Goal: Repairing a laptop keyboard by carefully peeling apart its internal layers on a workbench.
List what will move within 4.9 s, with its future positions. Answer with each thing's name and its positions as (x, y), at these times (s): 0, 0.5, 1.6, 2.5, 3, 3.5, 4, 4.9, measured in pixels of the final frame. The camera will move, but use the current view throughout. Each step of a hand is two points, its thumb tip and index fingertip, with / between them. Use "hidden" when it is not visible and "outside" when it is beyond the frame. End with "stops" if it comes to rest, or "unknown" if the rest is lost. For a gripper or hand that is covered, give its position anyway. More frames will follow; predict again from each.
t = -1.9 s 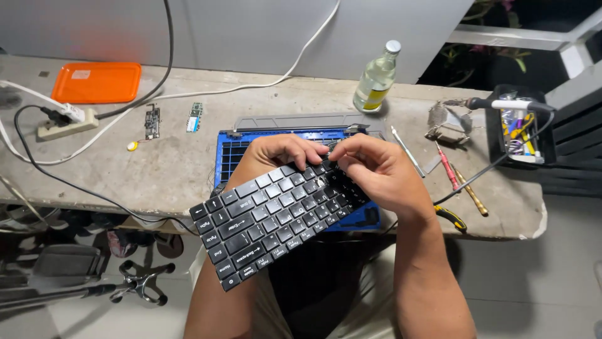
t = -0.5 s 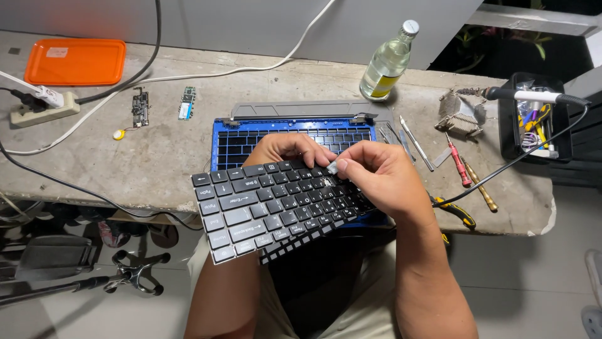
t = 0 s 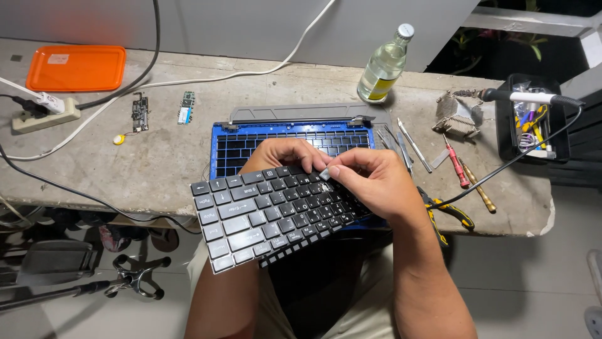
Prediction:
right hand: (335, 172)/(329, 172) (336, 175)/(331, 175) (333, 179)/(327, 177) (332, 182)/(324, 183) (332, 184)/(324, 185) (330, 189)/(323, 190) (329, 188)/(322, 193) (332, 180)/(324, 184)

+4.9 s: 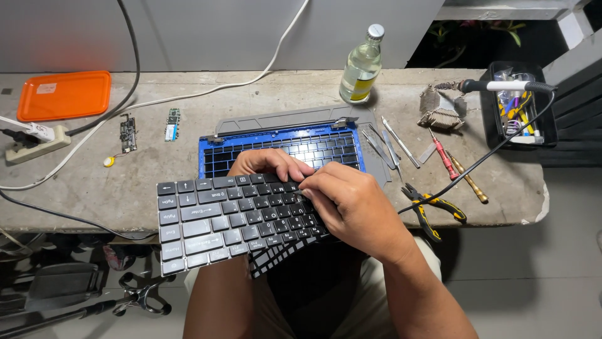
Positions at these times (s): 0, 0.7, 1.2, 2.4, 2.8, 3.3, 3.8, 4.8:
black laptop keyboard with backing sheet: (262, 215) (261, 213) (262, 212) (261, 212) (256, 220) (258, 227) (257, 232) (326, 185)
left hand: (284, 192)/(281, 181) (286, 190)/(281, 181) (286, 191)/(281, 181) (285, 190)/(280, 181) (280, 195)/(274, 186) (265, 198)/(271, 192) (265, 209)/(266, 194) (325, 186)/(318, 159)
right hand: (311, 187)/(303, 191) (311, 193)/(301, 196) (308, 192)/(299, 198) (307, 195)/(300, 203) (304, 204)/(291, 203) (299, 235)/(292, 210) (286, 265)/(292, 213) (333, 191)/(329, 190)

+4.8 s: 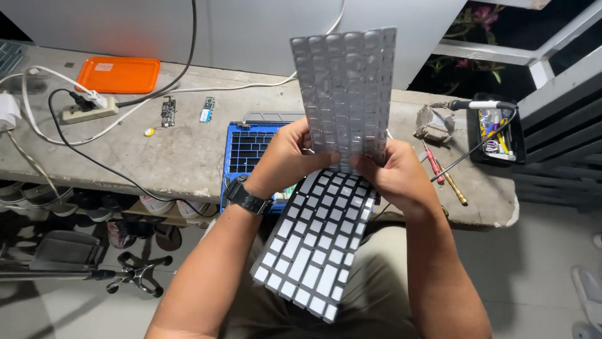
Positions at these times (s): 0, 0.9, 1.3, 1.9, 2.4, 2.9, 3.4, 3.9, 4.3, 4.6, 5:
black laptop keyboard with backing sheet: (342, 155) (339, 174) (338, 175) (340, 177) (339, 177) (340, 178) (344, 177) (346, 176) (349, 175) (351, 179) (341, 179)
left hand: (341, 156)/(338, 134) (328, 180)/(327, 174) (327, 184)/(327, 181) (328, 184)/(327, 184) (327, 185)/(326, 187) (329, 186)/(329, 187) (332, 185)/(331, 188) (333, 185)/(334, 186) (337, 184)/(339, 183) (339, 188)/(342, 185) (327, 188)/(329, 186)
right hand: (347, 160)/(345, 157) (334, 184)/(334, 176) (335, 186)/(334, 176) (337, 186)/(335, 176) (336, 185)/(336, 176) (333, 184)/(329, 174) (336, 185)/(333, 172) (336, 184)/(334, 171) (340, 185)/(336, 171) (346, 193)/(341, 177) (330, 190)/(327, 173)

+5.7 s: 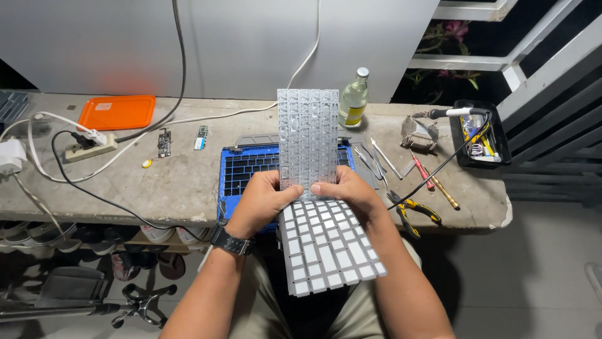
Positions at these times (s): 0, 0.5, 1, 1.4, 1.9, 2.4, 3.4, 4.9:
left hand: (298, 190)/(298, 190) (299, 192)/(301, 192) (300, 194)/(306, 189) (299, 194)/(306, 190) (302, 193)/(305, 194) (302, 192)/(302, 194) (304, 194)/(307, 193) (304, 192)/(311, 186)

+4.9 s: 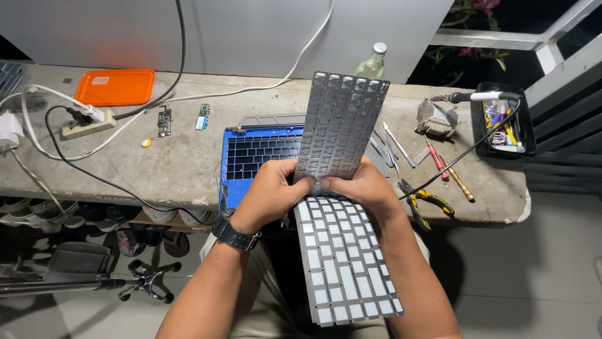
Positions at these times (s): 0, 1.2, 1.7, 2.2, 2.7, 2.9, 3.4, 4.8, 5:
left hand: (310, 181)/(318, 175) (309, 184)/(311, 182) (311, 183)/(313, 181) (311, 185)/(312, 185) stops
right hand: (320, 186)/(317, 163) (321, 190)/(315, 175) (321, 189)/(314, 170) (321, 190)/(316, 172) (323, 184)/(315, 171) (324, 183)/(317, 171) (323, 185)/(318, 177) (319, 184)/(316, 175) (319, 184)/(314, 173)

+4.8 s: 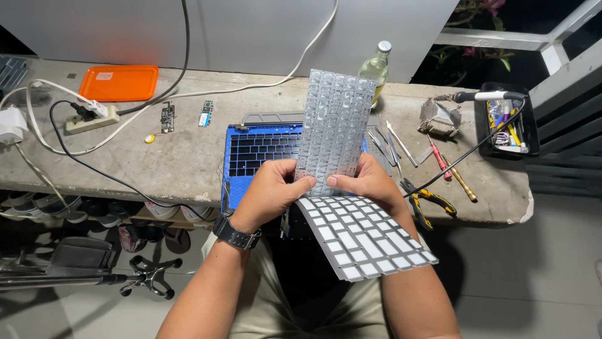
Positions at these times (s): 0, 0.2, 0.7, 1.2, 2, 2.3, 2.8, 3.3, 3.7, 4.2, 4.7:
left hand: (310, 182)/(313, 179) (310, 182)/(312, 180) (309, 182)/(313, 181) (308, 183)/(311, 179) (308, 185)/(310, 181) (306, 185)/(309, 183) (308, 186)/(310, 183) (310, 189)/(312, 190) (308, 191)/(309, 187) (319, 206)/(298, 158) (312, 194)/(319, 171)
right hand: (323, 181)/(319, 172) (323, 181)/(318, 170) (321, 183)/(317, 168) (320, 183)/(320, 165) (320, 185)/(321, 168) (323, 185)/(321, 169) (322, 192)/(318, 175) (323, 197)/(320, 171) (317, 192)/(319, 170) (316, 186)/(320, 167) (319, 185)/(324, 167)

